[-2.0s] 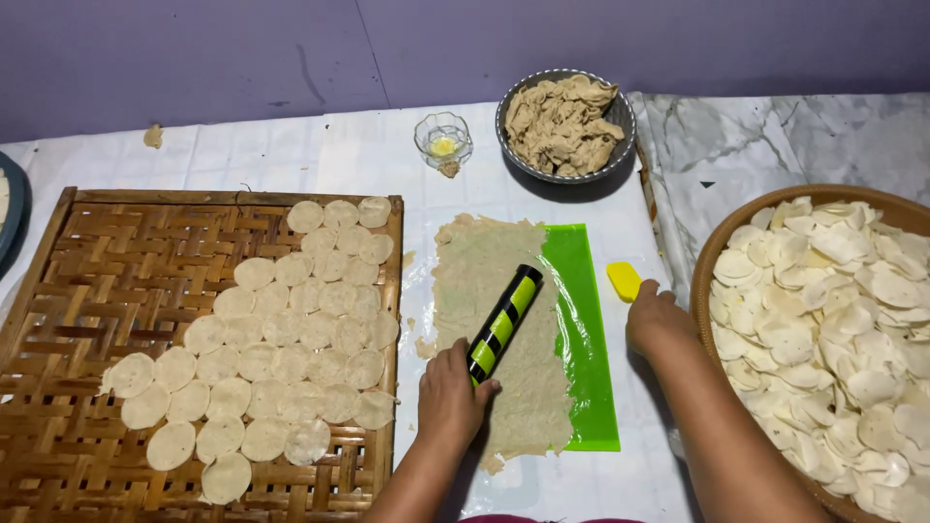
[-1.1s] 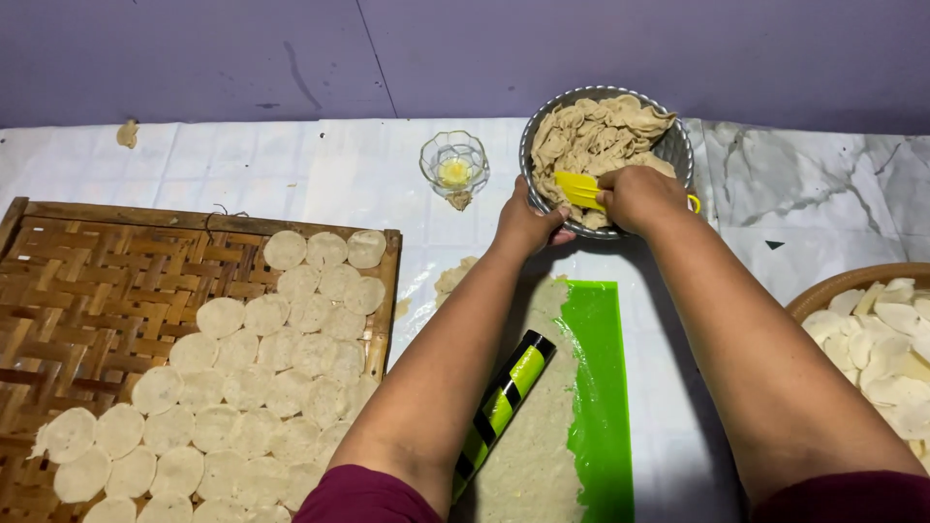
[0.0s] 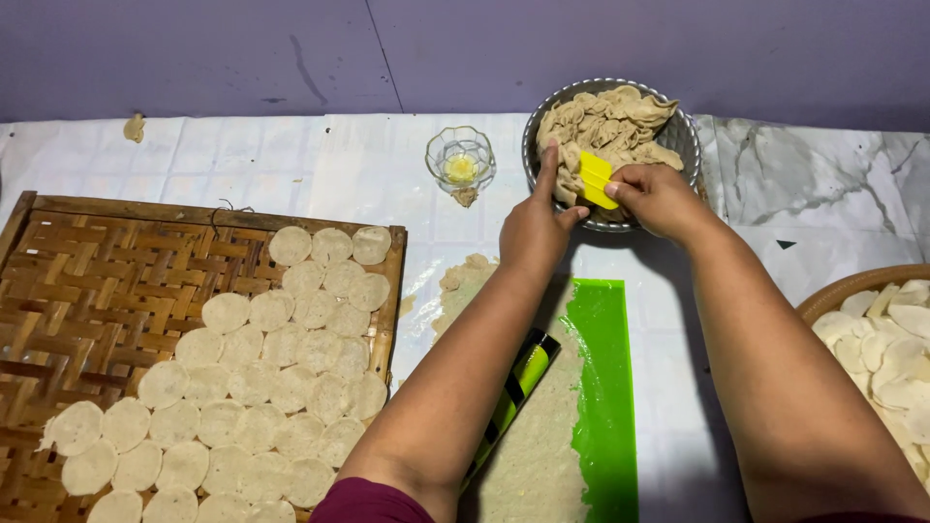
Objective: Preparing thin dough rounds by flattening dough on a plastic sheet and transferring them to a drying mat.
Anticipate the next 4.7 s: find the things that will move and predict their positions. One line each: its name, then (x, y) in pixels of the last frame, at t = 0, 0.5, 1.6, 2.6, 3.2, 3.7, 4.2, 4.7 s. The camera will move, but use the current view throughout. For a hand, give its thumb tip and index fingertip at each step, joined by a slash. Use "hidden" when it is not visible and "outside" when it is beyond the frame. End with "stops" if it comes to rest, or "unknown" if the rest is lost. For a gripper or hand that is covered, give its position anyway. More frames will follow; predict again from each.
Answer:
green and black striped rolling pin: (504, 410) (504, 410) (504, 410) (504, 410) (492, 417) (535, 420) (565, 385) (568, 390)
yellow plastic spatula: (619, 186) (668, 217) (788, 514) (859, 488) (829, 479) (904, 505) stops
translucent plastic cup: outside outside outside outside outside outside outside (784, 299)
small lump of beige dough: (570, 174) (613, 179) (621, 424) (645, 467) (635, 476) stops
left hand: (583, 207)/(549, 143) (603, 214)/(607, 143) (606, 462)/(629, 419) (615, 484)/(608, 436) (510, 489)/(490, 450) (539, 501)/(543, 448) (566, 450)/(582, 406) (571, 454)/(584, 403)
right hand: (615, 192)/(610, 199) (667, 215)/(660, 230) outside/(792, 505) (844, 516)/(863, 492) (853, 472)/(834, 481) outside/(828, 516) outside (785, 337)/(841, 310)

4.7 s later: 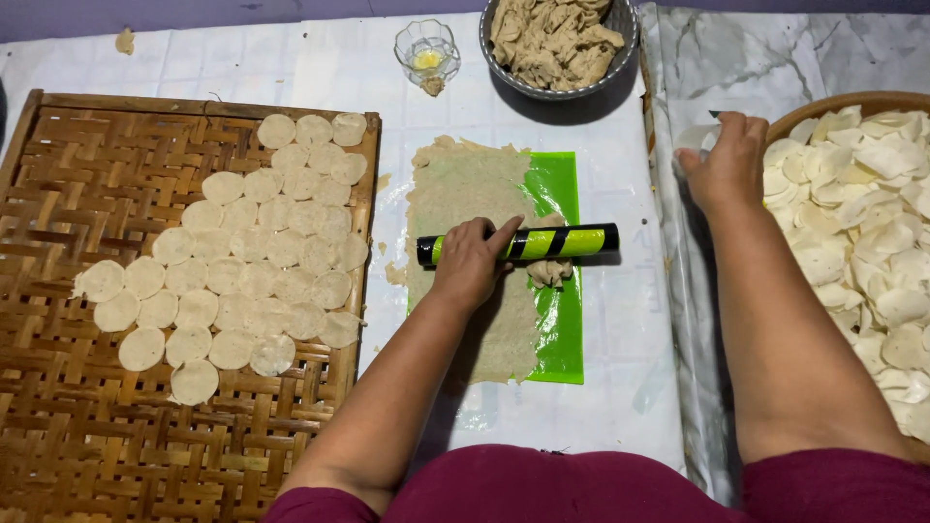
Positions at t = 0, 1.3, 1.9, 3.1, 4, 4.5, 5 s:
green and black striped rolling pin: (517, 244) (528, 234) (538, 239) (534, 263) (533, 252) (533, 258) (531, 293)
left hand: (509, 267)/(517, 222) (512, 196)/(499, 175) (508, 262)/(507, 216) (513, 235)/(503, 206) (503, 209)/(496, 181) (496, 215)/(484, 178) (489, 307)/(498, 270)
right hand: (684, 158)/(723, 122) (577, 187)/(597, 166) (606, 262)/(594, 215) (591, 237)/(598, 211) (584, 206)/(597, 174) (568, 206)/(585, 178) (577, 315)/(574, 267)

